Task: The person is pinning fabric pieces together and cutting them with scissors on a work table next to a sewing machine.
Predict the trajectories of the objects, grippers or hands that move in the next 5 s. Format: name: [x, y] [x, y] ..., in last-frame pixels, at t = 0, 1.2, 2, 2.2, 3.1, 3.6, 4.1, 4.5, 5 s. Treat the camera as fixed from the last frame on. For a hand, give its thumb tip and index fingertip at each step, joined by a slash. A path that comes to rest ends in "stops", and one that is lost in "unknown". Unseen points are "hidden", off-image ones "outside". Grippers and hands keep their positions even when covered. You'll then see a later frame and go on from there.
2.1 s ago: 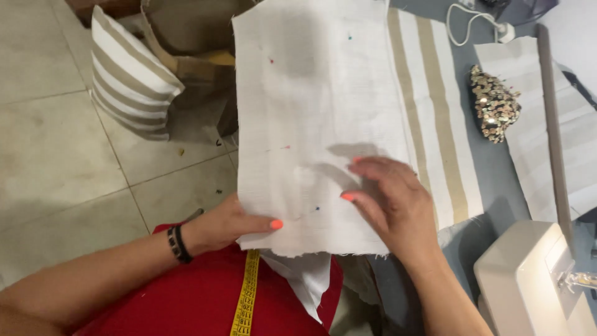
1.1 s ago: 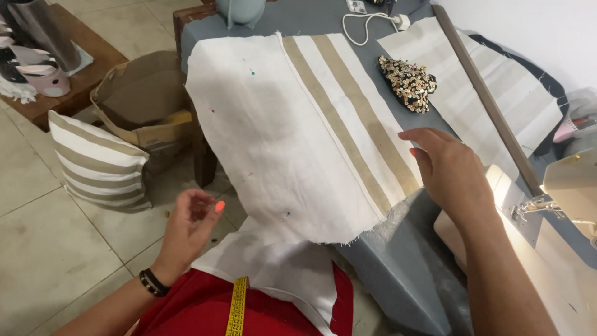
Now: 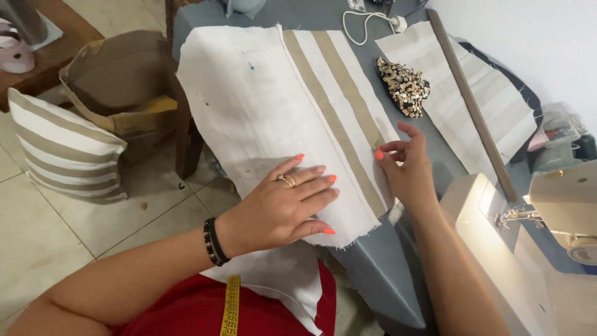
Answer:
pinned white and beige striped fabric: [294, 131] [290, 132] [296, 131] [302, 164] [322, 178] [356, 163] [319, 165] [328, 162] [319, 163]
left hand: [334, 234]/[336, 195] [341, 223]/[332, 191] [337, 211]/[331, 185] [351, 163]/[346, 156] [393, 121]/[395, 95] [357, 59]/[341, 34] [354, 106]/[370, 76] [374, 132]/[370, 103] [383, 124]/[375, 105]
right hand: [379, 155]/[401, 126] [460, 137]/[418, 114] [454, 179]/[450, 140] [352, 299]/[347, 281] [294, 317]/[288, 293] [511, 243]/[537, 210] [454, 170]/[450, 161] [403, 87]/[436, 65] [382, 93]/[417, 72]

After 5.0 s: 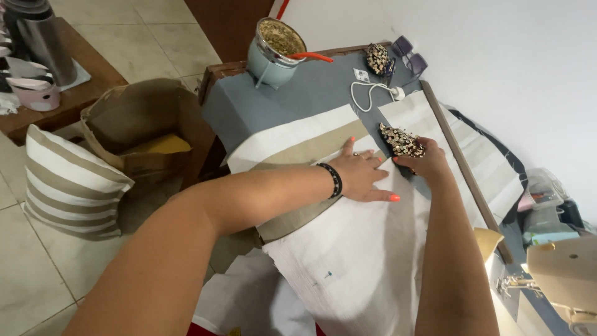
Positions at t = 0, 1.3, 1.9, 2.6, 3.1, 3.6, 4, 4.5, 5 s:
pinned white and beige striped fabric: [336, 224] [356, 228] [350, 226] [378, 248] [392, 252] [400, 248] [391, 237] [404, 264] [376, 255]
large gold sequined pouch: [402, 144] [334, 84] stops
left hand: [399, 195]/[387, 173] [400, 201]/[392, 179] [405, 205]/[391, 188] [522, 257]/[505, 244] [541, 244]/[509, 240] [528, 250]/[493, 241] [514, 248]/[496, 241] [547, 264]/[520, 251] [469, 232]/[471, 216]
right hand: [391, 160]/[420, 142] [325, 320]/outside outside outside unknown

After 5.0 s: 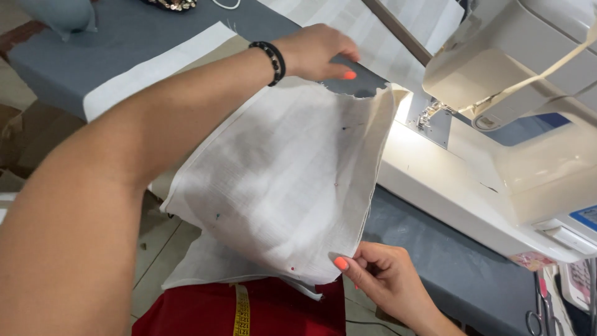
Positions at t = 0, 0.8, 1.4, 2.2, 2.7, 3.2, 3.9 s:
pinned white and beige striped fabric: [252, 149] [216, 123] [218, 138] [227, 119] [227, 120] [246, 129] [263, 82]
left hand: [357, 79]/[361, 61] [238, 84]/[242, 52] [298, 109]/[309, 88] [225, 74]/[200, 37] [197, 66]/[164, 41] [197, 66]/[163, 41] outside
right hand: [340, 262]/[361, 283] [316, 230]/[320, 204] [307, 236]/[320, 173] [338, 138]/[309, 114] [324, 122]/[339, 89] [363, 130]/[387, 134] [326, 197]/[322, 170]

